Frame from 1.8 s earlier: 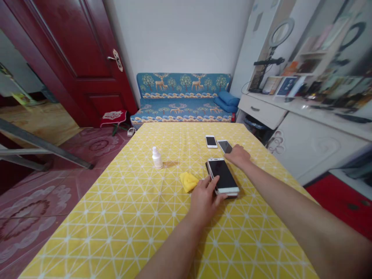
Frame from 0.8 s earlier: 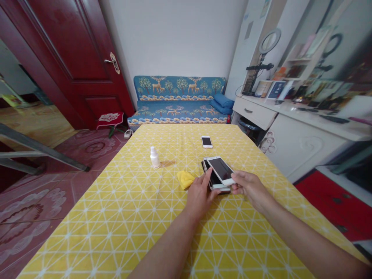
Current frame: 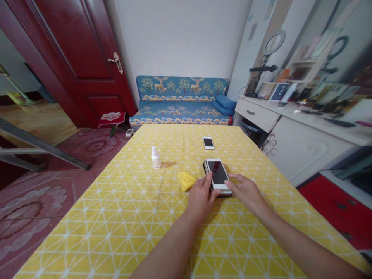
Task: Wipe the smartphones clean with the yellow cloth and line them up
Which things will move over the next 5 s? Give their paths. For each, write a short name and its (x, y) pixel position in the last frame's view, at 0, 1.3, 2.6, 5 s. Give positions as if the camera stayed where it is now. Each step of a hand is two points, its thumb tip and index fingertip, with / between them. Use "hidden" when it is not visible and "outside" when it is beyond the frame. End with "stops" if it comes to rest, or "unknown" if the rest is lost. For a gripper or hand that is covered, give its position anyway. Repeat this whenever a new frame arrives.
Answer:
small white smartphone: (209, 143) (214, 147) (221, 173) (216, 181)
stack of smartphones: (217, 182) (217, 182) (217, 182) (213, 188)
left hand: (219, 190)/(213, 172) (219, 190)/(212, 171) (218, 190)/(211, 173) (217, 182)/(211, 176)
right hand: (226, 179)/(226, 175) (214, 155)/(218, 151) (223, 177)/(228, 173) (234, 178)/(221, 171)

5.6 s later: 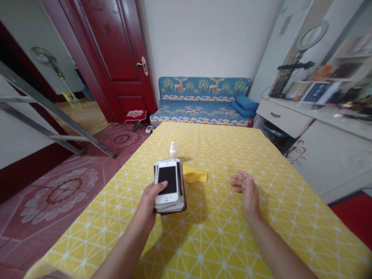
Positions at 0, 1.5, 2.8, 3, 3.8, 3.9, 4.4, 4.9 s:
small white smartphone: (167, 181) (157, 157) (149, 158) (149, 158) (149, 157) (148, 158) (174, 175) (209, 177)
stack of smartphones: (170, 189) (152, 164) (149, 168) stops
yellow cloth: (194, 175) (194, 175) (194, 175) (194, 175) (194, 175) (194, 175) (188, 174) (229, 170)
left hand: (167, 182)/(168, 184) (159, 165)/(157, 145) (152, 166)/(141, 148) (152, 165)/(142, 148) (151, 167)/(144, 161) (150, 166)/(142, 159) (181, 173)/(178, 175) (199, 170)/(216, 173)
right hand: (250, 176)/(238, 171) (237, 175)/(227, 179) (232, 177)/(225, 180) (231, 178)/(225, 181) (225, 182)/(223, 182) (222, 184)/(220, 183) (192, 177)/(191, 174) (235, 168)/(232, 172)

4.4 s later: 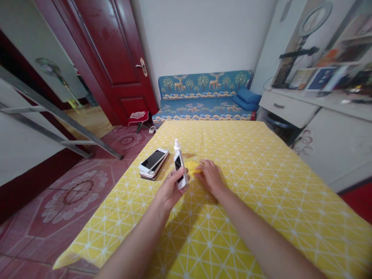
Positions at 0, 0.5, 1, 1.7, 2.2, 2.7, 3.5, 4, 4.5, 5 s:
small white smartphone: (180, 169) (213, 171) (215, 175) (209, 179) (200, 161) (208, 173) (195, 161) (204, 177) (203, 174) (205, 181)
yellow cloth: (193, 168) (232, 162) (227, 159) (201, 168) (195, 173) (209, 160) (202, 168) (209, 158) (214, 165) (203, 160)
left hand: (186, 167)/(184, 169) (203, 163)/(220, 166) (209, 170)/(219, 169) (194, 163)/(212, 165) (185, 161)/(200, 163) (202, 169)/(210, 165) (196, 166)/(197, 162) (206, 170)/(209, 167) (199, 165)/(212, 173) (202, 168)/(209, 169)
right hand: (197, 172)/(196, 169) (239, 160)/(236, 165) (230, 162)/(227, 160) (213, 174)/(203, 172) (209, 178)/(198, 175) (221, 170)/(211, 160) (218, 175)/(205, 169) (222, 171)/(213, 161) (221, 170)/(214, 158) (214, 173)/(204, 163)

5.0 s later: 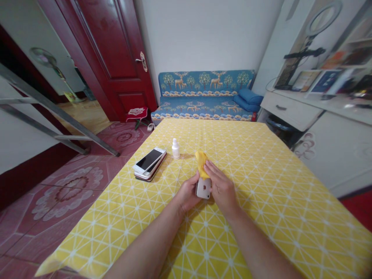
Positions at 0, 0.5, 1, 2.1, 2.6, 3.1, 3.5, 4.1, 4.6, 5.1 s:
small white smartphone: (204, 185) (193, 165) (185, 168) (191, 166) (201, 168) (236, 154) (238, 150) (236, 148) (235, 147) (234, 146)
yellow cloth: (202, 163) (193, 176) (197, 170) (205, 171) (208, 173) (211, 175) stops
left hand: (201, 171)/(208, 173) (193, 171)/(198, 165) (188, 167)/(191, 162) (191, 165)/(188, 154) (206, 175)/(194, 154) (220, 196)/(223, 185) (217, 192)/(219, 184) stops
right hand: (213, 177)/(203, 166) (208, 183)/(193, 177) (212, 182)/(201, 170) (214, 177)/(206, 166) (211, 173)/(207, 176) (242, 158)/(238, 163) (243, 151)/(242, 155) (233, 152)/(242, 151) (232, 152)/(239, 150) (230, 152)/(238, 150)

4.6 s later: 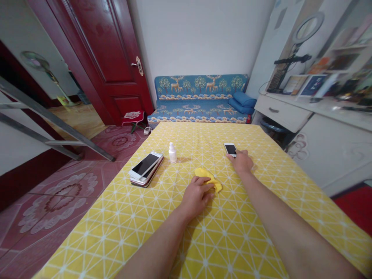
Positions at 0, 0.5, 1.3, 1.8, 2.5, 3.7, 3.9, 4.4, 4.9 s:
large white smartphone: (145, 164) (145, 164) (145, 164) (145, 164) (146, 164) (155, 165) (155, 165) (156, 155) (204, 174)
yellow cloth: (208, 178) (208, 178) (208, 178) (208, 178) (205, 178) (205, 178) (205, 178) (206, 178) (229, 169)
left hand: (213, 195)/(217, 187) (212, 195)/(217, 187) (213, 194)/(217, 187) (211, 192)/(215, 186) (163, 166)/(161, 156) (156, 174)/(144, 169) (160, 171)/(144, 168) (167, 163)/(149, 158) (209, 189)/(204, 174)
right hand: (228, 155)/(235, 152) (227, 155)/(234, 153) (227, 155)/(233, 153) (228, 163)/(236, 157) (210, 185)/(211, 176) (211, 184)/(210, 177) (211, 184)/(210, 177) (211, 184)/(210, 178) (230, 169)/(229, 167)

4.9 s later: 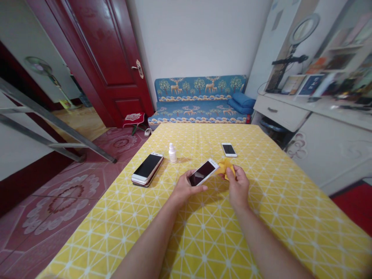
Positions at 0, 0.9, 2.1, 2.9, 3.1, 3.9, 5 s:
large white smartphone: (203, 173) (205, 174) (198, 172) (192, 168) (189, 168) (187, 167) (194, 168)
yellow cloth: (227, 168) (226, 170) (220, 170) (213, 176) (213, 175) (209, 173) (203, 177)
left hand: (208, 187)/(202, 174) (206, 187)/(203, 177) (192, 171)/(204, 171) (189, 171)/(197, 170) (188, 171)/(194, 168) (196, 175)/(190, 164) (201, 177)/(195, 165)
right hand: (228, 168)/(227, 166) (227, 169)/(225, 164) (224, 174)/(222, 171) (210, 178)/(209, 172) (218, 172)/(214, 173) (223, 170)/(220, 173) (208, 177)/(211, 172)

